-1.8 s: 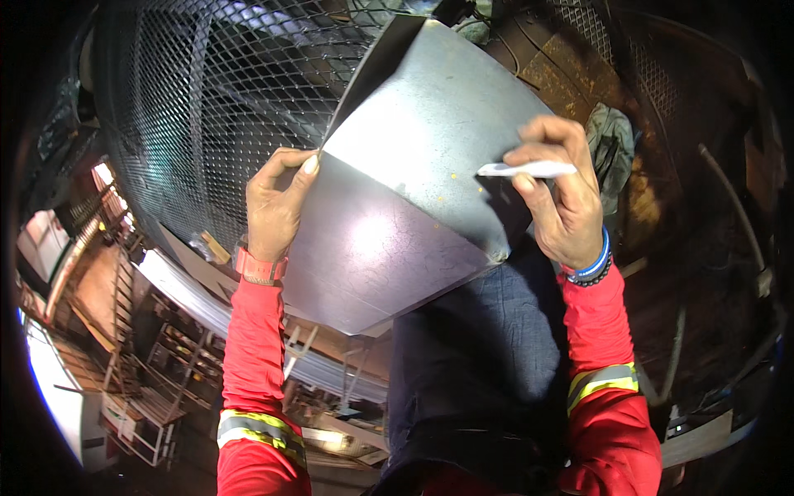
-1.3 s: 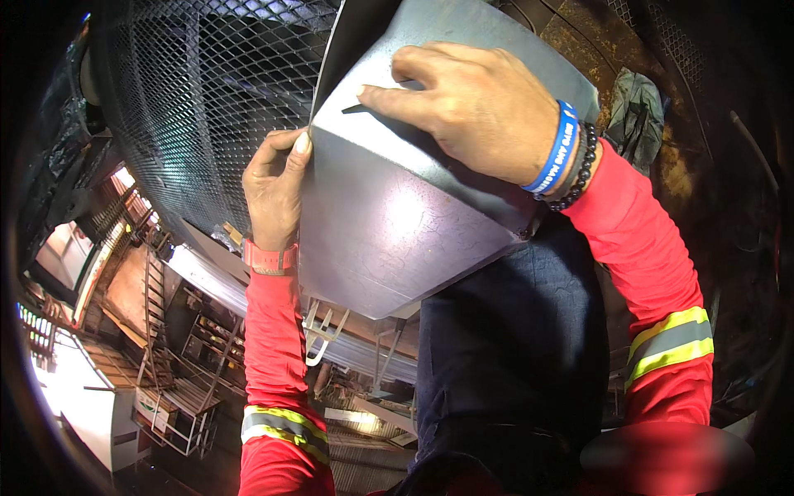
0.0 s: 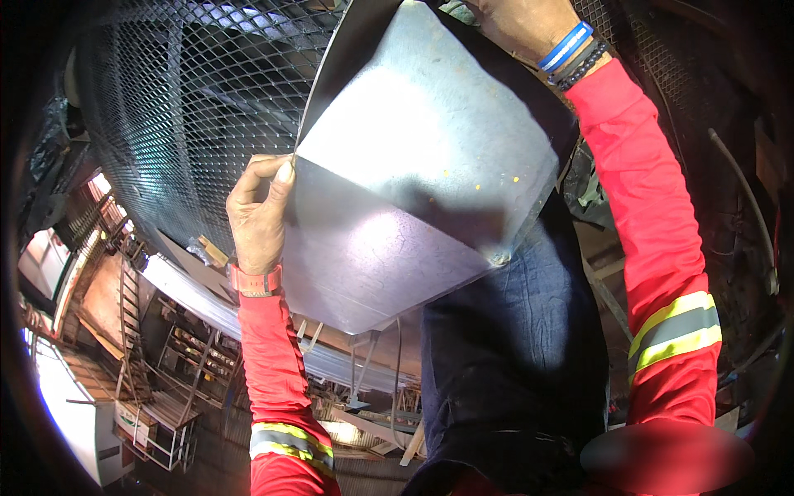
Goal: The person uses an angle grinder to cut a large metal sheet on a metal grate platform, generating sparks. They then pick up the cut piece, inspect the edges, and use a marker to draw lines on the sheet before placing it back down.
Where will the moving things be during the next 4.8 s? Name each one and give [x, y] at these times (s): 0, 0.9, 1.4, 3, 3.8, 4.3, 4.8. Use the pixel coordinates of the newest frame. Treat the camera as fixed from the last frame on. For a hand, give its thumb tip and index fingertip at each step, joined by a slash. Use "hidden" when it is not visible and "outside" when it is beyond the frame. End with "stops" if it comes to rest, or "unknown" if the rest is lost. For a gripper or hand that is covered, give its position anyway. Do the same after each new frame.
white chalk marker stick: hidden hidden [441, 8] [344, 114] [239, 206] [272, 206] [292, 190]
long flat metal sheet with rust spot: [313, 105] [314, 92] [310, 90] [319, 117] [351, 160] [303, 217] [283, 209]
left hand: [291, 169]/[294, 164] [322, 161]/[308, 112] [314, 171]/[300, 109] [346, 189]/[336, 102] [379, 58]/[364, 32] [322, 297]/[326, 277] [276, 225]/[286, 220]
right hand: [457, 3]/outside [472, 18]/[463, 9] [462, 20]/[455, 13] [390, 137]/[373, 120] [244, 213]/[253, 204] [274, 215]/[283, 204] [268, 204]/[279, 188]

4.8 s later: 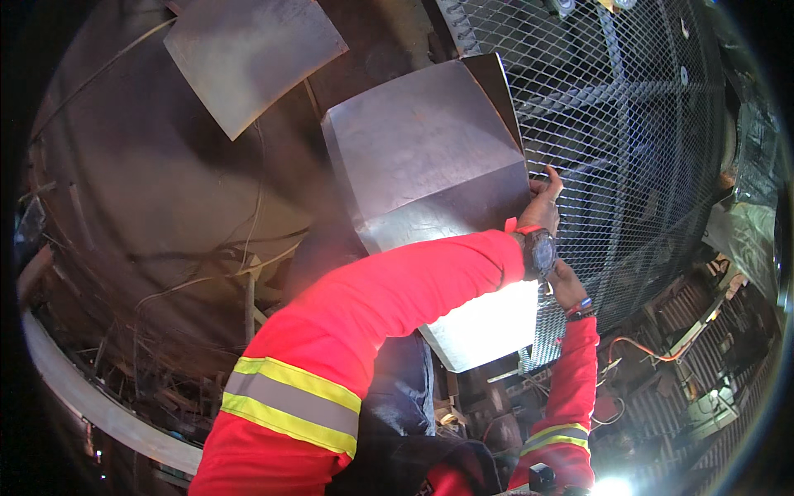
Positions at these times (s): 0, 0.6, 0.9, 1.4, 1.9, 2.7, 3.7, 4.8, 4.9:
white chalk marker stick: [526, 245] [508, 228] [497, 230] [504, 237] [527, 233] [606, 219] [499, 136] [478, 95] [488, 124]
long flat metal sheet with rust spot: [519, 161] [502, 211] [496, 226] [502, 231] [502, 192] [522, 140] [536, 111] [525, 106] [515, 108]
left hand: [534, 226]/[522, 207] [533, 217]/[509, 204] [525, 216]/[501, 193] [528, 217]/[505, 197] [532, 220]/[508, 214] [535, 226]/[533, 209] [553, 242]/[555, 224] [551, 252]/[550, 239] [547, 249]/[544, 236]
right hand: [544, 262]/[537, 264] [507, 228]/[503, 241] [498, 230]/[493, 239] [500, 244]/[495, 242] [510, 252]/[504, 245] [603, 229]/[611, 217] [501, 174]/[500, 160] [461, 119]/[463, 114] [473, 150]/[475, 146]

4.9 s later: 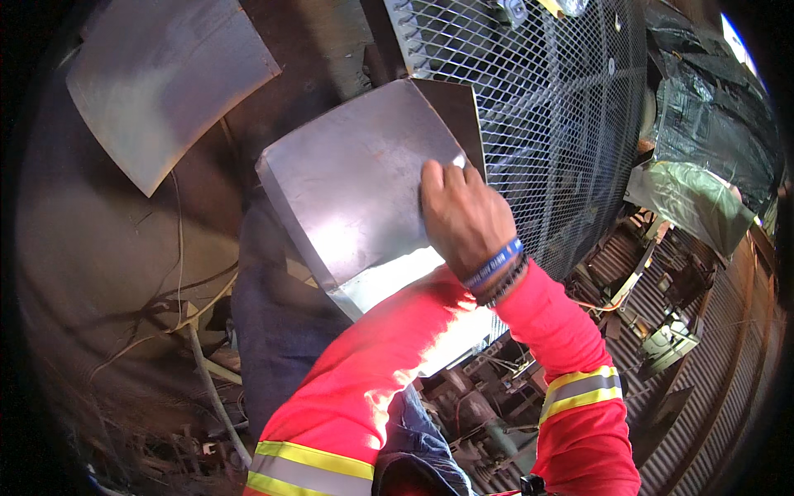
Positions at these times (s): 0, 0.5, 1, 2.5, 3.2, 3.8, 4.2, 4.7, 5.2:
white chalk marker stick: [458, 161] [462, 296] [460, 357] hidden hidden [344, 379] [375, 356] [420, 321] [509, 215]
long flat metal sheet with rust spot: [459, 124] [503, 210] [458, 263] [664, 338] [447, 367] [462, 328] [461, 332] [451, 309] [462, 274]
left hand: [502, 262]/[496, 248] [478, 245]/[467, 233] [473, 213]/[449, 194] [665, 292]/[677, 273] outside [480, 294]/[481, 266] [468, 273]/[500, 251] [158, 325]/[148, 308] [167, 279]/[165, 261]
right hand: [441, 189]/[444, 186] [503, 340]/[521, 325] [466, 360]/[473, 358] [380, 373]/[377, 371] [334, 350]/[324, 349] [349, 377]/[339, 380] [291, 370]/[287, 367] [415, 328]/[413, 322] [516, 239]/[528, 234]

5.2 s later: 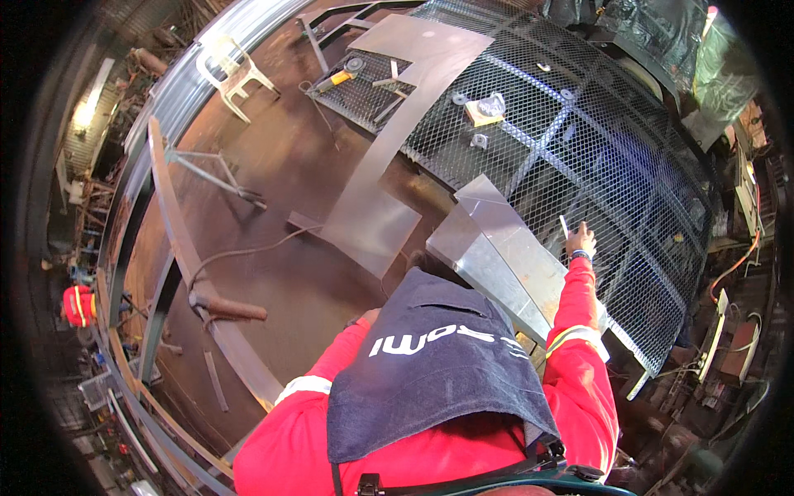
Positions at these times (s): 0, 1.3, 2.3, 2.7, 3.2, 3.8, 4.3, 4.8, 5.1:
white chalk marker stick: [564, 227] [553, 208] stops
orange angle grinder: [339, 77] [339, 77] [339, 77] [339, 77] [339, 77] [339, 77] [348, 77] [313, 101] [260, 193]
left hand: [392, 316]/[390, 313] [382, 315]/[381, 322] [360, 276]/[355, 277] [354, 258]/[346, 259] [328, 296]/[325, 303] [328, 143]/[324, 138] [340, 86]/[337, 75] [309, 114]/[298, 109] [263, 207]/[252, 203]
right hand: [573, 235]/[585, 229] [471, 245]/[490, 254] [484, 304]/[491, 313] [456, 314]/[460, 322] [419, 166]/[426, 172] [455, 134]/[468, 129] [451, 137]/[463, 129] [453, 135]/[465, 128] [456, 131]/[471, 127]

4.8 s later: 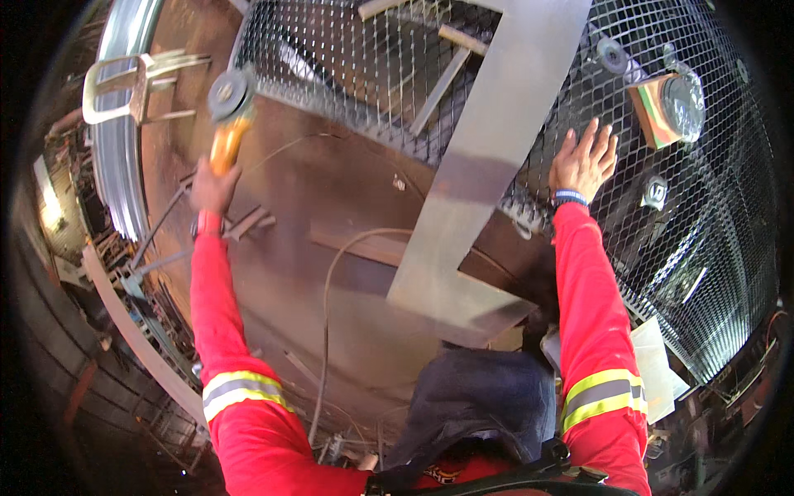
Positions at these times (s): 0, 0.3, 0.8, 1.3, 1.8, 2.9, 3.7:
orange angle grinder: [226, 139] [282, 394] [405, 473] [512, 494] [638, 451] [656, 370] outside
left hand: [237, 168]/[213, 168] [299, 399]/[281, 397] [426, 475]/[408, 468] [503, 490]/[489, 482] outside [530, 483]/[528, 469] unknown
right hand: [569, 131]/[593, 118] [565, 108]/[592, 95] [536, 418]/[526, 400] outside/[508, 486] [627, 458]/[638, 445] [653, 381]/[648, 364] outside

